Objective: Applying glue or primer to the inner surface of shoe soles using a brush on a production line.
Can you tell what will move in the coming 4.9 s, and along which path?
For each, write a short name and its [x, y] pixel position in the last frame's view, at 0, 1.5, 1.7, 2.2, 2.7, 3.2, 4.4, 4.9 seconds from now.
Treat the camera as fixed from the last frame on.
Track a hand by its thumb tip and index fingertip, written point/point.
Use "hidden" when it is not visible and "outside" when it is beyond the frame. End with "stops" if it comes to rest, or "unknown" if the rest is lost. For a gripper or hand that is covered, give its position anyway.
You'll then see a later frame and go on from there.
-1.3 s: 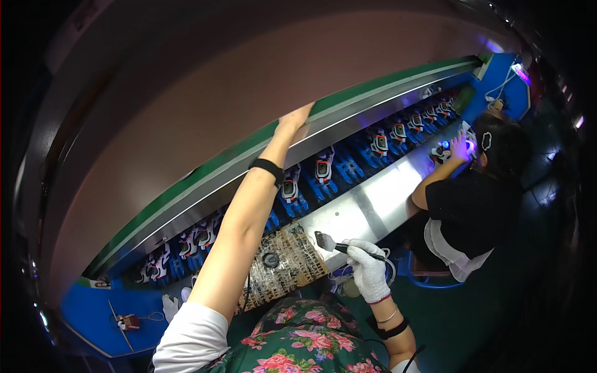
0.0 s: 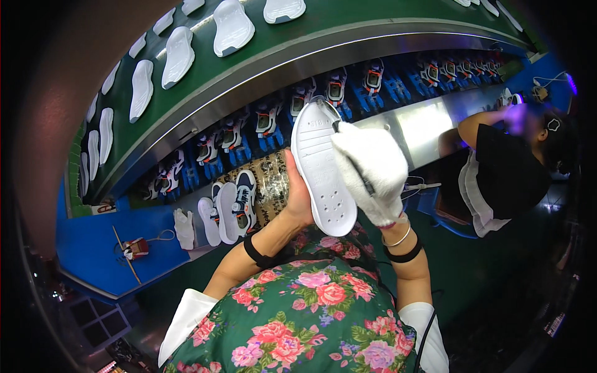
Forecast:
glue brush with black handle and hose: [340, 129] [312, 192] [322, 178] [318, 201] [351, 168] [378, 167] [397, 150] [402, 145]
white shoe sole: [322, 168] [299, 138] [298, 132] [313, 139] [317, 157] [343, 154] [362, 135] [378, 112]
left hand: [286, 149]/[340, 139] [259, 126]/[320, 145] [259, 120]/[318, 140] [276, 105]/[335, 120] [303, 133]/[335, 146] [314, 145]/[344, 150] [341, 131]/[377, 133] [352, 104]/[395, 108]
right hand: [347, 160]/[343, 137] [326, 211]/[318, 201] [335, 202]/[329, 192] [331, 222]/[323, 213] [365, 176]/[362, 164] [386, 185]/[388, 177] [404, 170]/[407, 159] [403, 171]/[406, 162]

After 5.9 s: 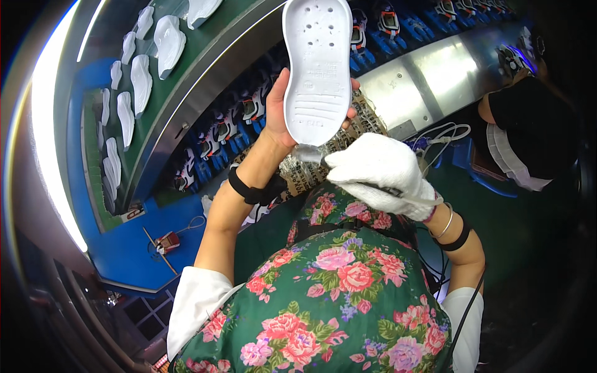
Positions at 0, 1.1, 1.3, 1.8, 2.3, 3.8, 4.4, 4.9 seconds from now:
glue brush with black handle and hose: [328, 160] [353, 131] [390, 55] [416, 86] [414, 102] [446, 79] [378, 53] [369, 58]
white shoe sole: [318, 70] [343, 67] [356, 94] [274, 4] outside stops
white shoe sole: hidden hidden hidden hidden hidden [348, 95] [358, 105] [357, 105]
left hand: [274, 64]/[343, 62] [311, 59]/[359, 66] [325, 84]/[369, 89] [206, 22]/outside outside [346, 102]/[357, 94] [307, 89]/[363, 75] [304, 91]/[368, 75]
right hand: [346, 181]/[340, 173] [371, 145]/[369, 130] [403, 77]/[398, 64] [430, 96]/[431, 83] [427, 108]/[424, 99] [460, 90]/[459, 75] [395, 90]/[391, 61] [389, 95]/[389, 72]

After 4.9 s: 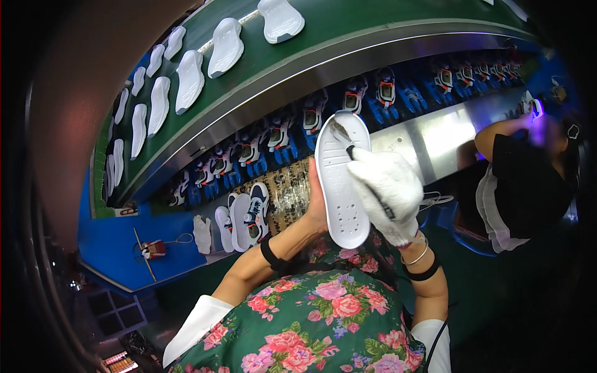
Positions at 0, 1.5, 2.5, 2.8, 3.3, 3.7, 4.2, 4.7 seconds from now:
glue brush with black handle and hose: [352, 150] [333, 207] [355, 174] [366, 170] [373, 132] [357, 150] [369, 151] [350, 191]
white shoe sole: [342, 180] [328, 143] [338, 175] [342, 167] [364, 164] [357, 149] [350, 127] [347, 119]
left hand: [302, 160]/[357, 156] [284, 119]/[343, 127] [326, 164]/[350, 167] [320, 161]/[356, 159] [346, 161]/[379, 163] [328, 145]/[367, 142] [310, 128]/[364, 116] [307, 118]/[363, 113]
right hand: [362, 181]/[364, 165] [350, 220]/[345, 211] [369, 180]/[367, 172] [377, 183]/[379, 173] [383, 167]/[376, 147] [373, 180]/[367, 166] [381, 176]/[380, 159] [365, 210]/[360, 201]

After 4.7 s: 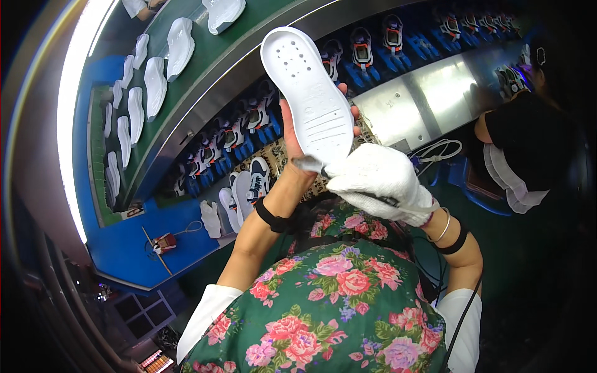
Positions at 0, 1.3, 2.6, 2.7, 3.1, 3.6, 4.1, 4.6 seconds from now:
glue brush with black handle and hose: [326, 171] [353, 161] [437, 131] [443, 134] [430, 131] [408, 113] [335, 115] [322, 123]
white shoe sole: [310, 97] [344, 90] outside stops
white shoe sole: hidden hidden hidden hidden outside [317, 118] [331, 148] [329, 146]
left hand: [279, 99]/[337, 84] [311, 84]/[358, 87] outside outside outside [306, 137]/[333, 116] [287, 131]/[351, 131] [286, 132]/[344, 116]
right hand: [345, 189]/[337, 181] [369, 173]/[366, 158] [449, 141]/[449, 130] [453, 145]/[455, 134] [440, 139]/[438, 129] [425, 121]/[426, 109] [350, 135]/[350, 116] [337, 155]/[331, 137]

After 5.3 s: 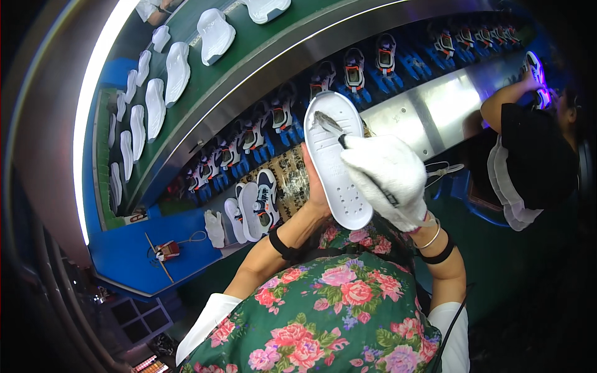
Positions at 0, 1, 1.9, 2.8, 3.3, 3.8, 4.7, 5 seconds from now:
glue brush with black handle and hose: [343, 140] [332, 182] [354, 183] [392, 111] [385, 130] [368, 144] [377, 175] [385, 166]
white shoe sole: [337, 160] [311, 129] [354, 128] [364, 134] [361, 146] [352, 122] [378, 104] [393, 107]
left hand: [296, 146]/[346, 132] [270, 121]/[334, 120] [324, 86]/[376, 117] [332, 131]/[382, 123] [331, 145]/[377, 136] [327, 120]/[373, 108] [340, 91]/[394, 100] [361, 88]/[402, 104]
right hand: [356, 173]/[352, 161] [349, 207]/[338, 201] [368, 194]/[365, 185] [407, 134]/[408, 114] [398, 163]/[397, 146] [382, 177]/[376, 163] [389, 202]/[384, 195] [405, 198]/[393, 188]

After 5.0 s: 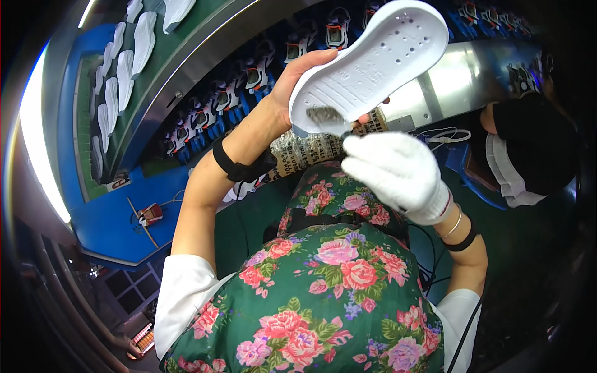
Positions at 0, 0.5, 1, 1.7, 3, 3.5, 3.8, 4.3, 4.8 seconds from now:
glue brush with black handle and hose: [347, 136] [358, 141] [364, 123] [463, 87] [463, 90] [428, 70] [409, 52] [390, 57] [350, 110]
white shoe sole: [368, 67] [374, 67] [366, 51] outside outside stops
white shoe sole: hidden hidden hidden hidden hidden [373, 98] [375, 102] [362, 105] [345, 86]
left hand: [325, 45]/[379, 65] [335, 41]/[383, 67] [331, 35]/[386, 52] outside unknown
right hand: [369, 175]/[352, 162] [375, 169]/[374, 157] [383, 133]/[378, 115] [474, 100]/[476, 87] [475, 101]/[473, 92] [447, 90]/[442, 67] [422, 88]/[425, 60] [402, 103]/[400, 76] [372, 140]/[365, 123]

